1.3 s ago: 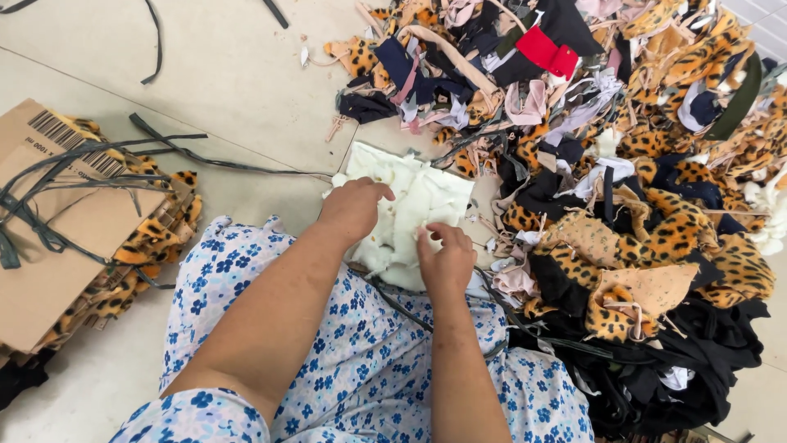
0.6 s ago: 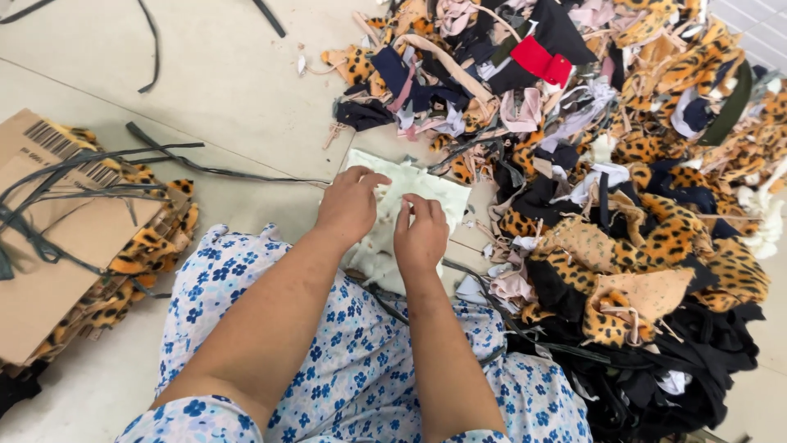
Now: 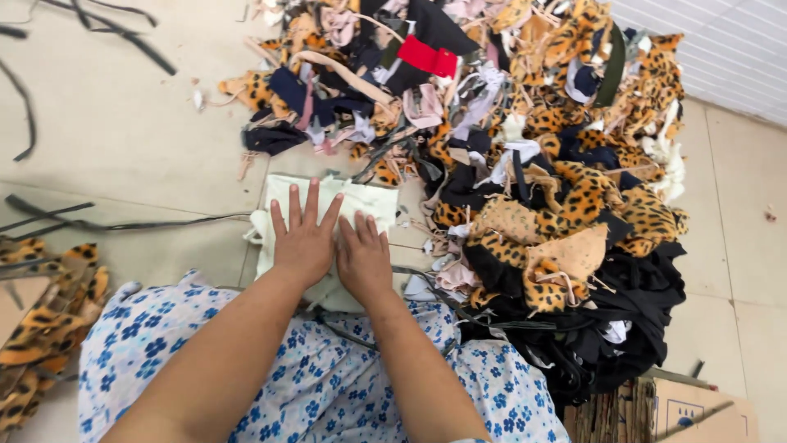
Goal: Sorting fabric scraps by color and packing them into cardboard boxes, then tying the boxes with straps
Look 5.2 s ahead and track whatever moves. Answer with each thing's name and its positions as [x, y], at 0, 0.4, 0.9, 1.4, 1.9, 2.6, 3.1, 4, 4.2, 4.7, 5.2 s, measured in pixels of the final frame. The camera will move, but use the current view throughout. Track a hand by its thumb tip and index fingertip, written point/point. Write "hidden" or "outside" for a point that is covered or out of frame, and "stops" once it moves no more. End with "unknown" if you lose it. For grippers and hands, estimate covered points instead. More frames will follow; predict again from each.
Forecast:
white fabric strip: [513, 127] [513, 127] [502, 133] [575, 124] [640, 217] [733, 281] [616, 257] [420, 268] [367, 266] [335, 238] [343, 243]
curled white fabric scrap: hidden hidden hidden hidden hidden [599, 246] [528, 256] [268, 187] [210, 192] [219, 179] [275, 185]
curved white fabric scrap: hidden hidden hidden hidden hidden [643, 271] [546, 225] stops
leopard print fabric scrap: hidden hidden hidden [540, 142] [592, 211] hidden hidden hidden hidden hidden hidden
left hand: [331, 235]/[339, 197] [466, 194]/[486, 173] [486, 154]/[492, 127] [492, 140]/[507, 134] [581, 213]/[574, 206] [601, 239]/[590, 218] [552, 279]/[535, 249] [292, 202]/[293, 180] [228, 195]/[238, 180] [237, 182]/[233, 176] [282, 199]/[282, 185]
right hand: [338, 246]/[340, 217] [495, 167]/[496, 142] [503, 135]/[522, 131] [578, 140]/[580, 132] [658, 233]/[655, 224] [739, 309]/[738, 286] [636, 274]/[631, 266] [438, 265]/[432, 253] [378, 258]/[371, 243] [338, 199]/[323, 200] [372, 214]/[351, 196]

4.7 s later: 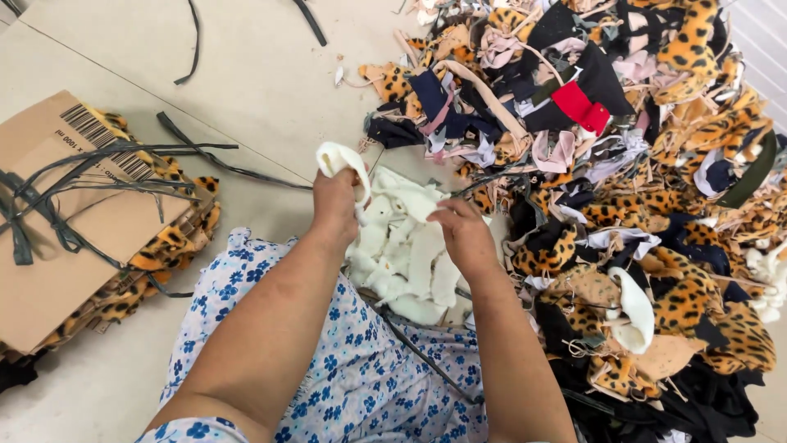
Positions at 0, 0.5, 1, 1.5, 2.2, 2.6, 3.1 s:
curled white fabric scrap: [343, 164] [385, 184] [397, 191] [578, 323] [604, 398] [447, 270] [382, 219]
curved white fabric scrap: [633, 309] [633, 309] [633, 309] [668, 325] [659, 368] [489, 267] [391, 276]
left hand: [359, 171]/[355, 164] [389, 199]/[389, 184] [410, 210]/[415, 187] [583, 341]/[590, 317] [652, 366]/[650, 378] [485, 258]/[478, 243] [372, 236]/[360, 230]
right hand: [443, 217]/[430, 214] [462, 239]/[449, 215] [543, 270]/[546, 245] [681, 343]/[681, 347] [667, 401]/[672, 375] [525, 312]/[518, 300] [426, 314]/[415, 302]

